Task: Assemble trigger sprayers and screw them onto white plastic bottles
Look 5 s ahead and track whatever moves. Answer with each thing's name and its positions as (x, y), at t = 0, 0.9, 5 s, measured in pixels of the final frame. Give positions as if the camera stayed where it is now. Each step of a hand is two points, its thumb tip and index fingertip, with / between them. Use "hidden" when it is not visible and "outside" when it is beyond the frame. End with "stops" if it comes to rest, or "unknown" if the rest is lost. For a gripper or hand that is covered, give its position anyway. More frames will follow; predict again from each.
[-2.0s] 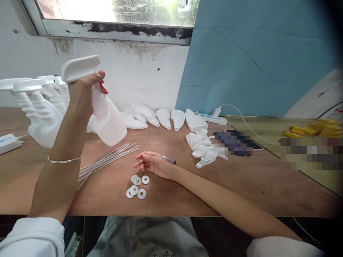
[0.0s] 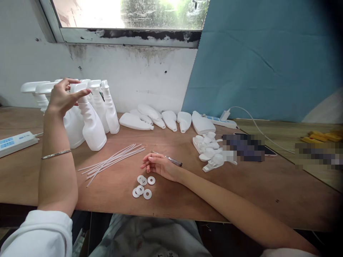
right hand: (149, 157)/(145, 161) (148, 159)/(145, 162) (159, 152)/(156, 142)

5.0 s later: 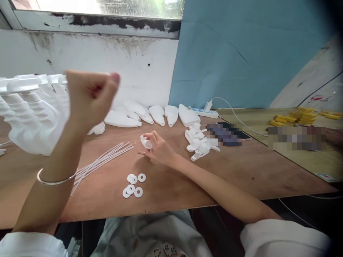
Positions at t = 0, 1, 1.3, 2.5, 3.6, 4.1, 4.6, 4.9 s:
white trigger sprayer head: (146, 142) (143, 165) (141, 164) (140, 161) stops
white ring gasket: (131, 178) (132, 164) (132, 160) (138, 159) (137, 158) hidden hidden hidden
right hand: (148, 149)/(143, 139) (150, 169)/(138, 166) (144, 170)/(135, 162) (141, 167)/(139, 159) (140, 167)/(141, 159) (139, 168)/(139, 164) (139, 167)/(138, 163) (139, 165)/(139, 162)

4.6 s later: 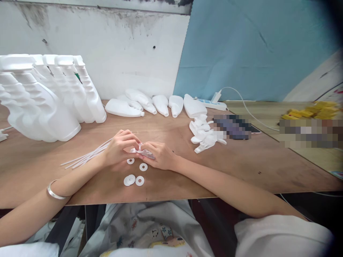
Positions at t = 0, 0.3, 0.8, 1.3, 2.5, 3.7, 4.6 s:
right hand: (141, 156)/(140, 152) (141, 154)/(140, 151) (140, 155)/(140, 152) (139, 155)/(141, 152) (141, 155)/(142, 146) stops

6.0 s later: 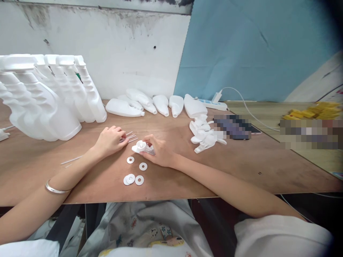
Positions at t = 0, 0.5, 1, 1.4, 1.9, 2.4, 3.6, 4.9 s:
thin white dip tube: hidden (127, 141) (118, 126) (111, 134) (112, 130) (124, 118) (138, 129) (97, 107)
left hand: (128, 139)/(124, 140) (127, 142)/(122, 144) (123, 123)/(120, 124) (107, 115)/(102, 113) (108, 119)/(101, 112) (123, 130)/(125, 122) (135, 138)/(135, 138) (136, 137)/(132, 137)

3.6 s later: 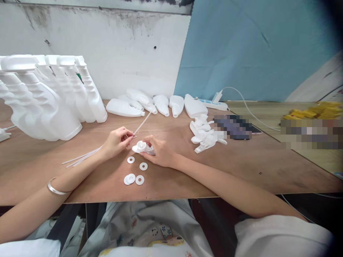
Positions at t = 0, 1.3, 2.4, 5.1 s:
thin white dip tube: (139, 128) (98, 107) (116, 97) (141, 100)
left hand: (135, 138)/(135, 138) (137, 137)/(132, 137) (143, 141)/(140, 142) (146, 155)/(145, 151)
right hand: (142, 153)/(143, 143) (142, 153)/(143, 143) (141, 154)/(143, 143) (139, 139)/(144, 141)

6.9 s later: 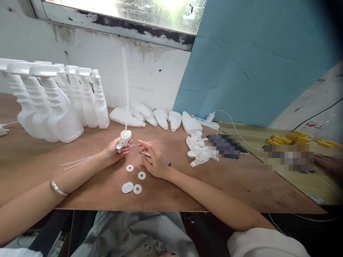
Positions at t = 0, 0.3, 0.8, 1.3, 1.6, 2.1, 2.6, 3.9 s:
thin white dip tube: (127, 91) (135, 94) (144, 100) (149, 103) (152, 110) (150, 109) (153, 114) hidden
empty white plastic bottle: (125, 118) (125, 118) (125, 118) (128, 108) (146, 94) (197, 64) (244, 51) (174, 133)
left hand: (127, 139)/(130, 141) (126, 138)/(128, 142) (127, 137)/(128, 142) (126, 138)/(126, 142) (124, 135)/(124, 140) (120, 133)/(124, 137) (122, 133)/(125, 138) (131, 136)/(133, 137)
right hand: (145, 155)/(139, 142) (147, 142)/(143, 133) (132, 125)/(135, 118) (138, 121)/(141, 111) (153, 106)/(152, 106) (204, 80)/(187, 83) (201, 75)/(198, 72) (145, 143)/(142, 138)

